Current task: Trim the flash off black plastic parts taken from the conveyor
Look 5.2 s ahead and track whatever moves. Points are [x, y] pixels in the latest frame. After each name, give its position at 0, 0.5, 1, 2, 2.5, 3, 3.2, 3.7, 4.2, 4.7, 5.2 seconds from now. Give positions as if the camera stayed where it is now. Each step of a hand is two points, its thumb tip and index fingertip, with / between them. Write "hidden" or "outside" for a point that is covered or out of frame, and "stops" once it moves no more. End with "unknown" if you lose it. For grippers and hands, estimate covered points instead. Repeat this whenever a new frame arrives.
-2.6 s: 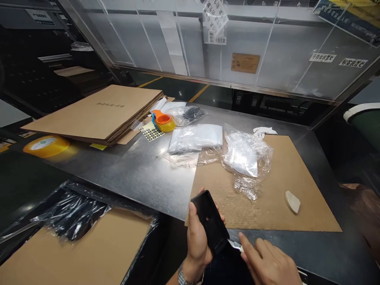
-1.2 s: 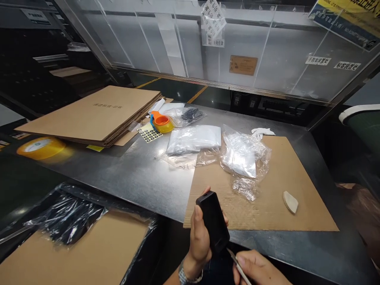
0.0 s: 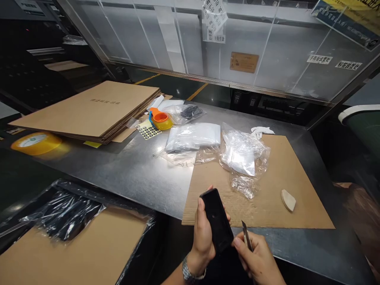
black plastic casing: [217, 220] [216, 221] [229, 232] [237, 255] [238, 258] [235, 246] [236, 249] [229, 244] [231, 247] [235, 221] [234, 241]
utility knife: [248, 241] [251, 240] [238, 256] [257, 222] [254, 227] [252, 229] [254, 222] [250, 246] [271, 240] [271, 246] [259, 242]
left hand: [202, 198]/[211, 188] [202, 199]/[215, 192] [223, 206]/[237, 224] [231, 223]/[252, 258] [232, 225]/[252, 264] [228, 216]/[233, 212] [229, 220]/[233, 214] [223, 211]/[241, 230] [227, 212]/[248, 244] [210, 202]/[224, 201] [228, 227]/[223, 208]
right hand: [234, 236]/[237, 252] [237, 234]/[241, 249] [228, 261]/[233, 264] [241, 221]/[241, 230] [240, 226]/[243, 235] [238, 228]/[241, 238] [241, 216]/[247, 236] [240, 273]/[233, 226] [255, 221]/[246, 213] [255, 236]/[255, 228] [263, 241]/[249, 229]

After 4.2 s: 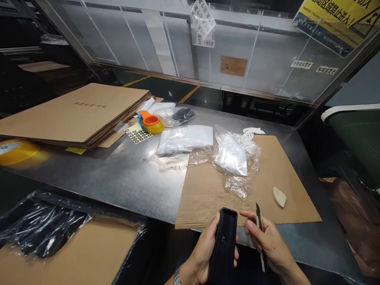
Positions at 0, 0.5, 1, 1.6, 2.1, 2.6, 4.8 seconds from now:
black plastic casing: [224, 246] [228, 220] [227, 240] [229, 245] [229, 245] [231, 246] [228, 195]
utility knife: [261, 236] [261, 241] [249, 239] [238, 235] [238, 235] [239, 234] [262, 205]
left hand: [219, 213]/[240, 242] [203, 203]/[216, 202] [220, 227]/[215, 209] [223, 233]/[216, 212] [225, 236]/[218, 213] [226, 237]/[220, 214] [237, 191]/[241, 191]
right hand: [246, 219]/[239, 212] [247, 233]/[247, 225] [253, 237]/[241, 227] [240, 241]/[237, 243] [239, 237]/[238, 243] [240, 238]/[236, 244] [238, 164]/[238, 160]

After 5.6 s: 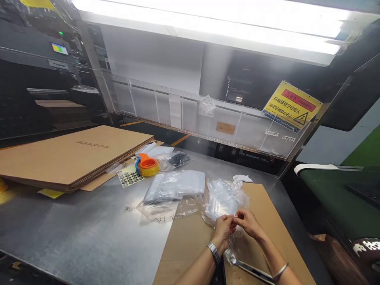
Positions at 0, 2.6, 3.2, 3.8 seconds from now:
black plastic casing: [218, 274] outside outside outside
small clear plastic bag: [230, 218] [190, 264] [190, 257] [193, 275]
left hand: [233, 212]/[236, 216] [186, 284]/[191, 280] outside/[195, 282] [187, 274]/[193, 275]
right hand: [233, 214]/[232, 213] outside outside [203, 265]/outside

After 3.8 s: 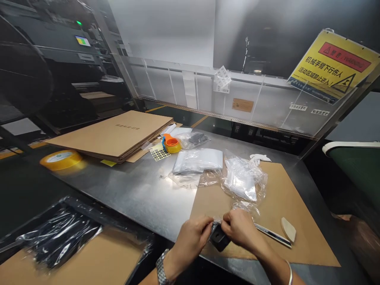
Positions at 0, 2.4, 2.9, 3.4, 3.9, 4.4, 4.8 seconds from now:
black plastic casing: hidden outside [334, 214] [236, 256] [234, 266] [236, 269] [238, 271]
beige sponge wedge: [289, 230] [289, 230] [289, 230] [289, 226] [248, 253] stops
right hand: [225, 221]/[228, 234] outside unknown

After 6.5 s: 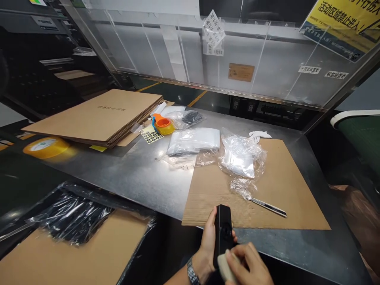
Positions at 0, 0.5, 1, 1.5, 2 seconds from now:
black plastic casing: [224, 234] [228, 248] [218, 227] [224, 233] [225, 238]
beige sponge wedge: [226, 268] [230, 217] [237, 243] [272, 191] [275, 192]
left hand: [216, 207]/[230, 225] [221, 217]/[224, 210] [218, 209]/[221, 207] [230, 226]/[224, 217] [223, 215]/[234, 226]
right hand: [233, 271]/[226, 252] [232, 231]/[228, 216] [247, 241]/[242, 230] [268, 194]/[266, 188] [260, 205]/[259, 204]

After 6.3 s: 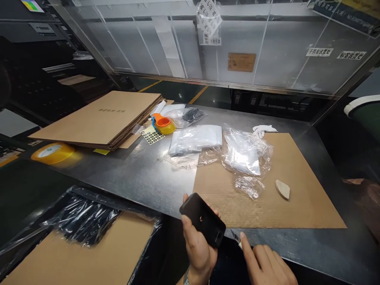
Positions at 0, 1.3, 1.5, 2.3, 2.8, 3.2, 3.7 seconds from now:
black plastic casing: [203, 220] [211, 223] [213, 222] [218, 225] [220, 221] [236, 236] [244, 256]
utility knife: hidden [247, 252] [246, 253] [246, 250] [255, 262] [243, 254] [254, 227]
left hand: [183, 214]/[185, 198] [195, 208]/[200, 194] [199, 204]/[203, 192] [204, 205]/[206, 193] [209, 201]/[215, 192] [232, 209]/[245, 227] [239, 221]/[258, 240]

